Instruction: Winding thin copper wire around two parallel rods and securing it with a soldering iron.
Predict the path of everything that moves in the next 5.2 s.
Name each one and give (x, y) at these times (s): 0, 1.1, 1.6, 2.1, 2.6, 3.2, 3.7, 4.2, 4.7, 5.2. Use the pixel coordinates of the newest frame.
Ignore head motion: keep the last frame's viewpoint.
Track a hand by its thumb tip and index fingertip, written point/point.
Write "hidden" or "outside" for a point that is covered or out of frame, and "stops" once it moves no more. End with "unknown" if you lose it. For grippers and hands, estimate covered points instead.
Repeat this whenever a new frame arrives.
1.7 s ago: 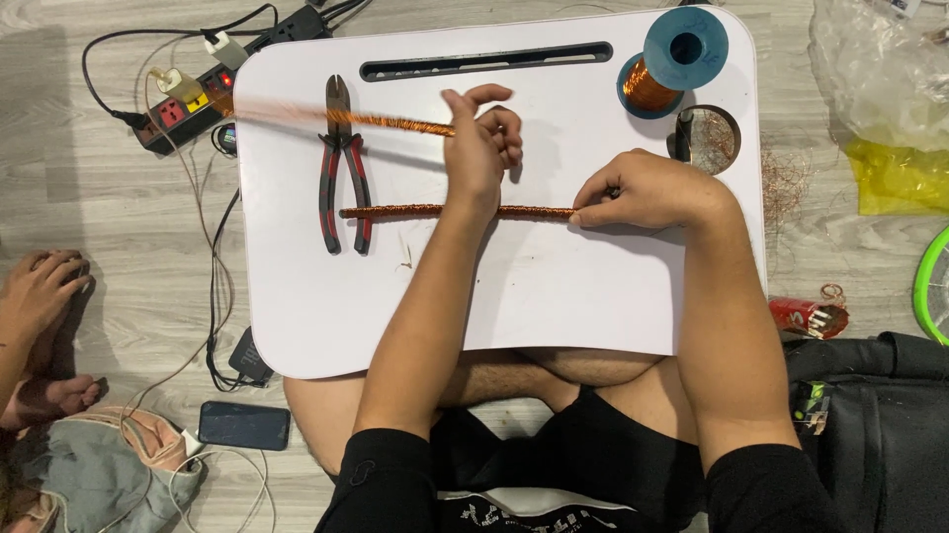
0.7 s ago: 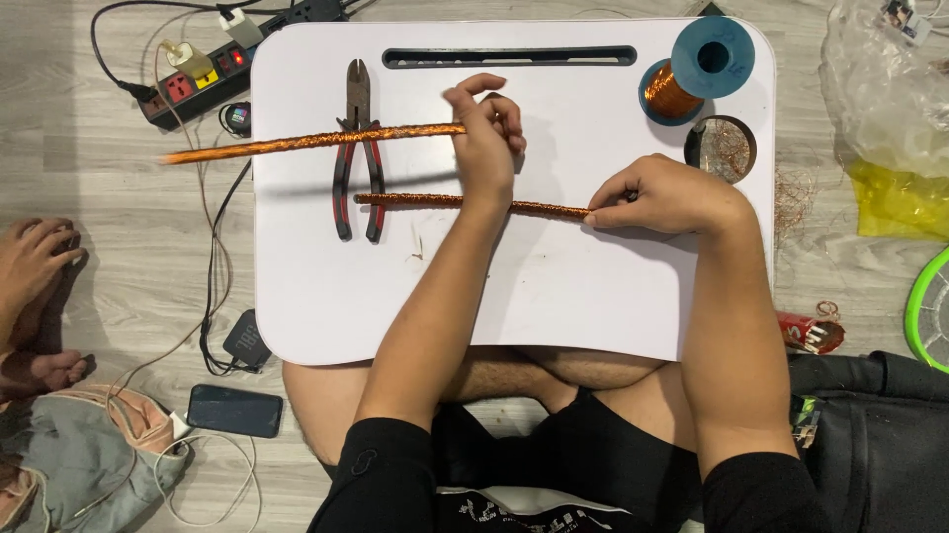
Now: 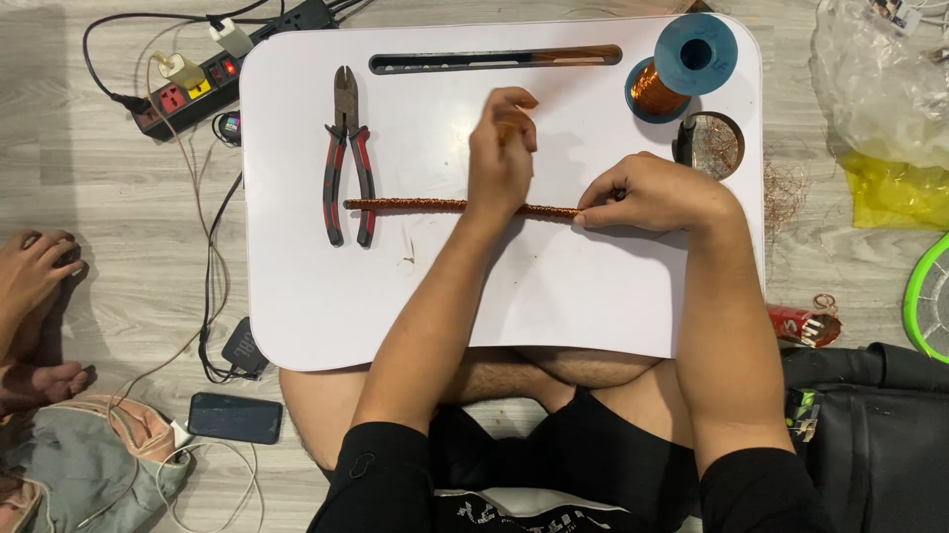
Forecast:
copper-wire-wrapped rod: (512, 130) (357, 161) (709, 164) (314, 156) (724, 168) (294, 208) (473, 326) (554, 290) (661, 39) (509, 46)
copper-wire-wrapped rod: (460, 206) (448, 204) (453, 204) (451, 204) (454, 203) (456, 203) (455, 202) (442, 198) (429, 198) (429, 202)
left hand: (511, 131)/(533, 103) (438, 101)/(513, 90) (545, 118)/(541, 125) (469, 99)/(529, 95) (518, 137)/(541, 109) (506, 103)/(547, 99) (530, 147)/(554, 110) (492, 95)/(497, 68) (498, 136)/(516, 97) (532, 98)/(551, 84)

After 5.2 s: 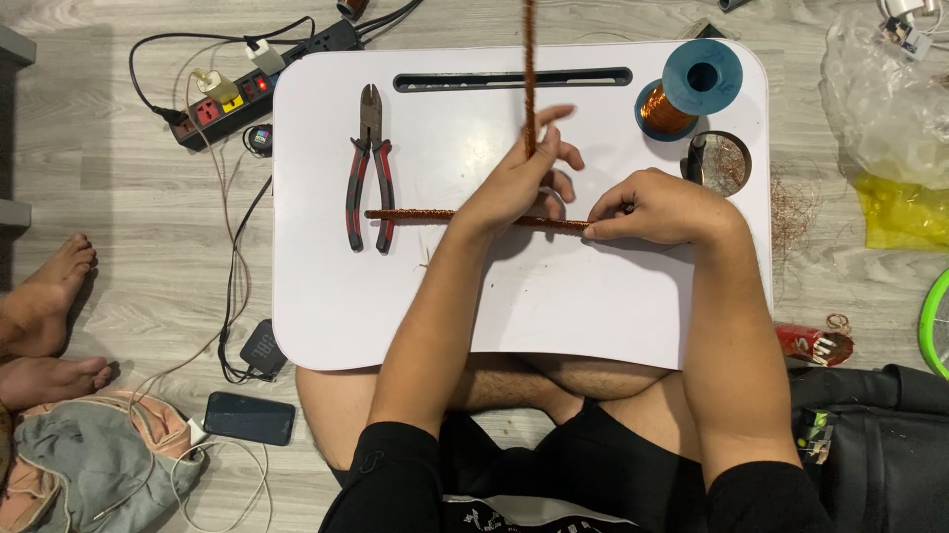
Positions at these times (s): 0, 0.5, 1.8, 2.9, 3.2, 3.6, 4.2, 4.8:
copper-wire-wrapped rod: (529, 74) (505, 59) (651, 234) (566, 67) (698, 82) (413, 116) (394, 149) (407, 90)
copper-wire-wrapped rod: (449, 216) (456, 215) (471, 217) (471, 214) (471, 215) (469, 216) (469, 215) (503, 177)
left hand: (550, 121)/(567, 109) (506, 104)/(533, 112) (562, 153)/(581, 140) (545, 137)/(548, 111) (549, 144)/(558, 118) (512, 112)/(532, 89) (552, 132)/(565, 148) (453, 119)/(486, 164)
right hand: (594, 238)/(595, 231) (595, 237)/(594, 230) (590, 240)/(598, 233) (594, 237)/(597, 230) (594, 237)/(597, 228) (591, 236)/(597, 232) (594, 237)/(596, 228) (613, 219)/(609, 210)

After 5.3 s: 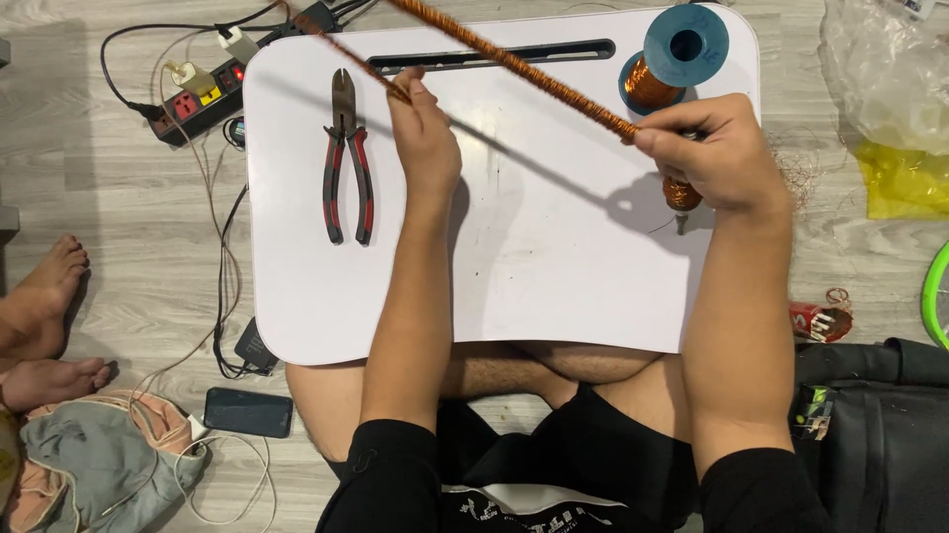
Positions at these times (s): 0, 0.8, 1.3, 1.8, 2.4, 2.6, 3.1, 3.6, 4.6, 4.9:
copper-wire-wrapped rod: (351, 55) (515, 64) (545, 72) (602, 69) stops
copper-wire-wrapped rod: (512, 64) (621, 53) (570, 61) (453, 97) (450, 96) (454, 89) (467, 95) (436, 116) (430, 130) (443, 129)
screwdriver-like tool wound with copper wire: (681, 190) (669, 179) (656, 189) (636, 205) (616, 202) (618, 204) (618, 210) (599, 211) (592, 206) (596, 203)
left hand: (416, 91)/(424, 67) (492, 102)/(477, 96) (466, 107)/(461, 101) (533, 123)/(544, 121) (482, 106)/(503, 100) (477, 105)/(506, 94) (494, 113)/(517, 100) (505, 125)/(504, 103) (513, 140)/(496, 128) (513, 124)/(524, 116)
right hand: (645, 144)/(638, 132) (673, 119)/(660, 114) (651, 133)/(642, 126) (585, 147)/(574, 152) (585, 134)/(579, 153) (585, 139)/(576, 156) (575, 162)/(570, 164) (568, 143)/(567, 173) (572, 121)/(569, 149) (573, 120)/(569, 147)

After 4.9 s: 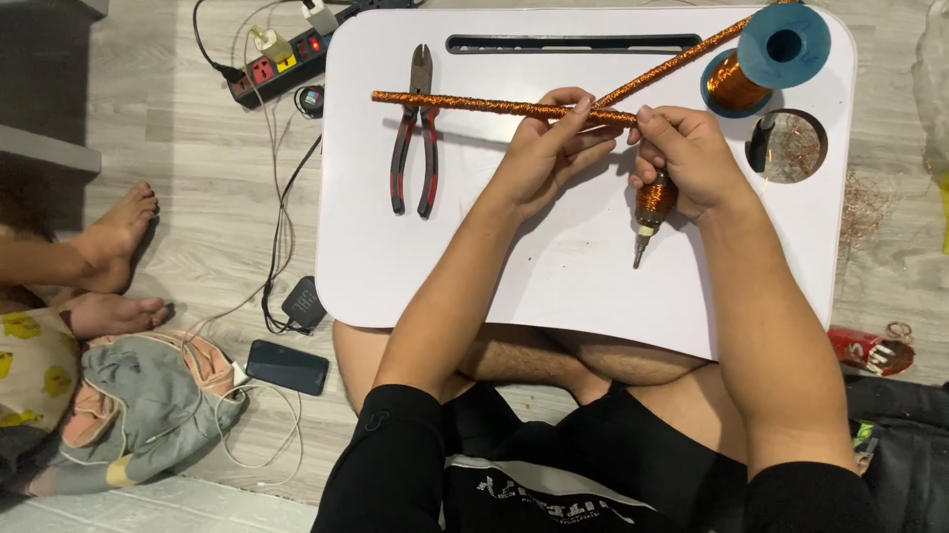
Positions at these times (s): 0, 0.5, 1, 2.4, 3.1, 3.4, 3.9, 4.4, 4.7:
copper-wire-wrapped rod: (507, 107) (498, 107) (500, 105) (500, 128) (514, 108) (519, 110) (540, 72) (548, 75) (539, 76)
screwdriver-like tool wound with copper wire: (655, 198) (647, 208) (651, 205) (656, 188) (664, 177) (666, 183) (668, 208) (659, 208) (633, 221)
left hand: (581, 107)/(592, 100) (579, 137)/(560, 124) (593, 127)/(581, 117) (578, 111)/(579, 117) (564, 84)/(584, 101) (570, 108)/(573, 91) (559, 92)/(565, 54) (564, 94)/(568, 38) (532, 81)/(579, 50)
right hand: (643, 109)/(635, 137) (640, 114)/(631, 145) (644, 109)/(639, 142) (645, 103)/(640, 125) (665, 91)/(663, 104) (670, 126)/(668, 112) (652, 170)/(644, 155) (636, 163)/(637, 153) (591, 182)/(592, 169)

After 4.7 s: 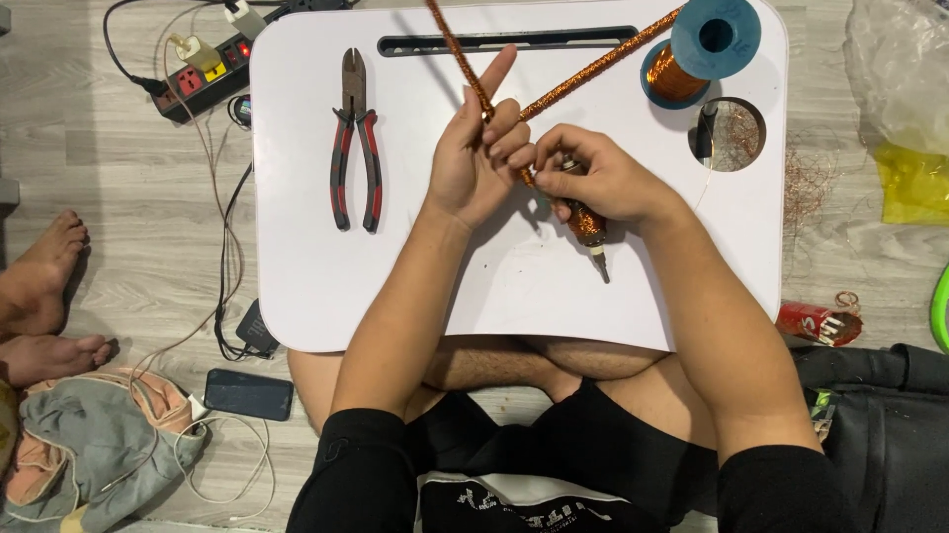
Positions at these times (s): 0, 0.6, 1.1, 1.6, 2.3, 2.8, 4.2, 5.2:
copper-wire-wrapped rod: (473, 81) (475, 87) (481, 90) (470, 92) (536, 56) (524, 65) (540, 64) (469, 68)
screwdriver-like tool wound with copper wire: (584, 221) (571, 235) (574, 238) (582, 243) (587, 210) (595, 200) (584, 158) (596, 138)
left hand: (466, 87)/(511, 51) (464, 84)/(488, 117) (460, 84)/(515, 103) (507, 118)/(513, 73) (539, 124)/(559, 114) (532, 120)/(548, 116) (544, 132)/(552, 122) (482, 121)/(499, 84)
right hand: (538, 185)/(539, 171) (525, 214)/(523, 197) (524, 216)/(515, 214) (521, 215)/(518, 222) (550, 157)/(543, 153) (573, 154)/(576, 126) (570, 157)/(562, 129) (572, 132)/(575, 109)

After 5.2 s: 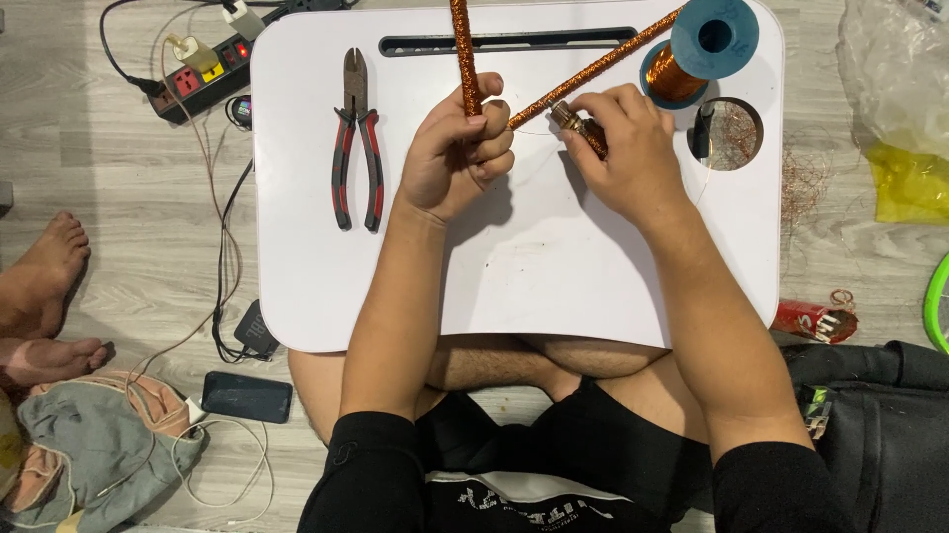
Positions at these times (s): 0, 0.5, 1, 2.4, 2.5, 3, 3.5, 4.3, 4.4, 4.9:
copper-wire-wrapped rod: (467, 67) (504, 64) (512, 44) outside outside outside (535, 88) (508, 87) (507, 88) (493, 90)
screwdriver-like tool wound with copper wire: (593, 138) (611, 134) (614, 127) (614, 149) (612, 153) (634, 109) (612, 123) stops
left hand: (480, 120)/(497, 83) (499, 92)/(541, 89) (508, 95)/(547, 91) (555, 110)/(565, 110) (552, 102)/(567, 93) (532, 98)/(536, 63) (526, 103)/(560, 90) (508, 99)/(527, 62) (501, 98)/(526, 64) (496, 94)/(522, 68)
right hand: (569, 132)/(572, 108) (534, 161)/(533, 132) (541, 151)/(546, 149) (570, 150)/(569, 139) (559, 158)/(563, 156) (563, 140)/(567, 136) (546, 144)/(561, 149) (550, 149)/(559, 156) stops

